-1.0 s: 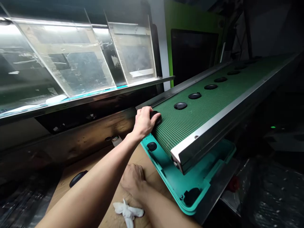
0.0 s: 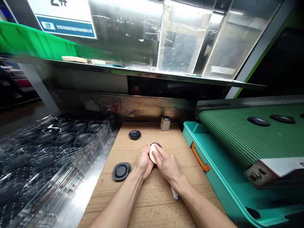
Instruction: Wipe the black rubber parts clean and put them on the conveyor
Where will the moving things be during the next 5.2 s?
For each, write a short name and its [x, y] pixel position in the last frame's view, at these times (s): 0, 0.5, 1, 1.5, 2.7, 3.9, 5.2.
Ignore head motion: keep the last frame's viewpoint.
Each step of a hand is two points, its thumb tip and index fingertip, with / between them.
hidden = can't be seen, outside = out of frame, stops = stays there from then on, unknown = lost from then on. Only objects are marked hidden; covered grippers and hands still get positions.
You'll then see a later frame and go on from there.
white half-round sponge: [153, 153] [153, 152] [158, 154] [163, 154] [151, 153] [170, 148] [174, 148]
white knotted cloth: [175, 193] [175, 193] [175, 193] [175, 193] [175, 193] [175, 193] [160, 159]
right hand: [157, 147]/[158, 140] [157, 147]/[159, 140] [160, 150]/[158, 147] [162, 151]/[159, 150] [156, 148]/[156, 141] [166, 159]/[172, 157] [157, 153]/[156, 156]

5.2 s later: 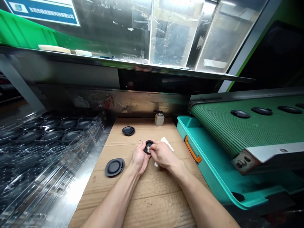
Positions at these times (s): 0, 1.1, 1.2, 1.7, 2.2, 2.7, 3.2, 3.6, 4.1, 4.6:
black round rubber part: [149, 147] [145, 144] [145, 144] [146, 145] [145, 145] [147, 145] [147, 144] [148, 144] [145, 145] [154, 141]
white half-round sponge: [166, 142] [163, 141] [162, 136] [163, 136] [158, 137] [151, 136] [151, 136] [155, 136] [163, 140] [162, 140]
white knotted cloth: [153, 154] [158, 163] stops
left hand: [146, 141]/[150, 140] [140, 140]/[147, 138] [140, 140]/[146, 138] [140, 139]/[147, 138] [140, 140]/[146, 138] [146, 141]/[150, 138] [144, 140]/[148, 138] [143, 140]/[147, 138] [140, 140]/[148, 137] [153, 142]/[150, 133]
right hand: [150, 148]/[149, 152] [163, 144]/[163, 140] [161, 142]/[160, 137] [161, 140]/[161, 139] [157, 142]/[158, 133] [150, 143]/[151, 137] [150, 144]/[150, 136] [156, 141]/[156, 135] [164, 141]/[165, 139] [165, 140]/[166, 140]

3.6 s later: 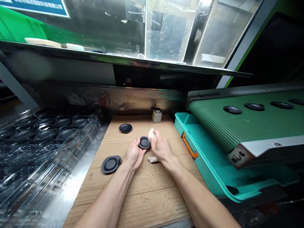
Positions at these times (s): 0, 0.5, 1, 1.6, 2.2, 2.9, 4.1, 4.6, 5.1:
black round rubber part: [144, 143] [143, 144] [152, 139] [153, 144] [144, 140] [136, 138] [110, 166] stops
white half-round sponge: [152, 134] [160, 138] [160, 138] [160, 139] [147, 138] [156, 137] [172, 140] [168, 139] [165, 137]
left hand: [140, 139]/[144, 137] [137, 139]/[145, 136] [149, 140]/[147, 132] [158, 148]/[149, 131] [139, 138]/[142, 134] [136, 135]/[138, 133] [144, 125]/[142, 124] [191, 94]/[189, 94] [233, 104]/[229, 102]
right hand: [152, 140]/[153, 134] [161, 139]/[162, 137] [162, 139]/[163, 138] [160, 140]/[162, 137] [144, 147]/[144, 139] [154, 142]/[154, 136] [149, 143]/[148, 137] [175, 134]/[173, 127] unknown

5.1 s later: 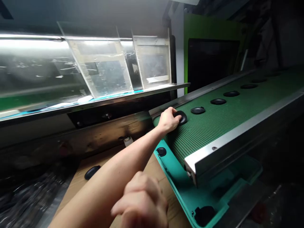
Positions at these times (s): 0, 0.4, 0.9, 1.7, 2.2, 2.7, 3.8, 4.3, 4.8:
black round rubber part: [181, 117] [111, 170] [101, 191] [104, 196] [108, 192] [108, 190] [109, 193] [110, 193] [110, 197]
white half-round sponge: [132, 172] [132, 170] [102, 194] [105, 195] [118, 175] [132, 176] [112, 193] [112, 193] [110, 192]
left hand: [180, 115]/[177, 114] [112, 166]/[112, 157] [95, 186]/[105, 181] [102, 187]/[109, 182] [101, 186]/[108, 182] [98, 185]/[111, 179] [106, 183]/[114, 180] stops

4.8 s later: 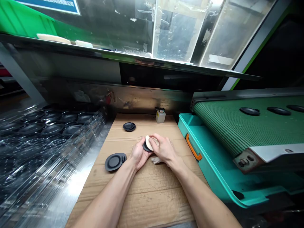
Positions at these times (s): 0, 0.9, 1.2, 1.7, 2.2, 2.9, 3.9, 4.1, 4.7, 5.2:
black round rubber part: [147, 146] [147, 143] [147, 143] [147, 142] [148, 144] [147, 142] [148, 140] [149, 143] [150, 140] [158, 145]
white half-round sponge: [149, 142] [151, 136] [151, 136] [164, 135] [154, 145] [163, 134] [152, 145] [154, 151] [163, 136] [164, 138]
left hand: [145, 136]/[153, 136] [143, 137]/[150, 135] [143, 137]/[150, 135] [142, 136]/[148, 135] [147, 138]/[152, 136] [145, 137]/[150, 134] [146, 135]/[152, 132] [147, 136]/[152, 134] [152, 137]/[151, 132] [166, 152]/[153, 127]
right hand: [150, 140]/[148, 136] [150, 139]/[152, 133] [150, 140]/[151, 134] [166, 132]/[166, 130] [155, 142]/[152, 142] [167, 132]/[166, 130] [153, 142]/[150, 141] [154, 145]/[151, 146] [167, 133]/[165, 133] [166, 135]/[165, 135]

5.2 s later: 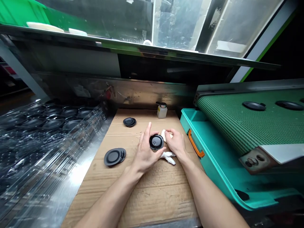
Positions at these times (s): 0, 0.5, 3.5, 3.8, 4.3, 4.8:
black round rubber part: [129, 122] [129, 122] outside outside outside outside
black round rubber part: [156, 142] [152, 138] outside outside outside outside
white half-round sponge: [164, 135] [165, 135] [170, 138] stops
left hand: [165, 149]/[152, 123] [159, 140]/[157, 137] outside outside outside outside
right hand: [167, 132]/[166, 131] [167, 133]/[166, 132] outside outside outside outside

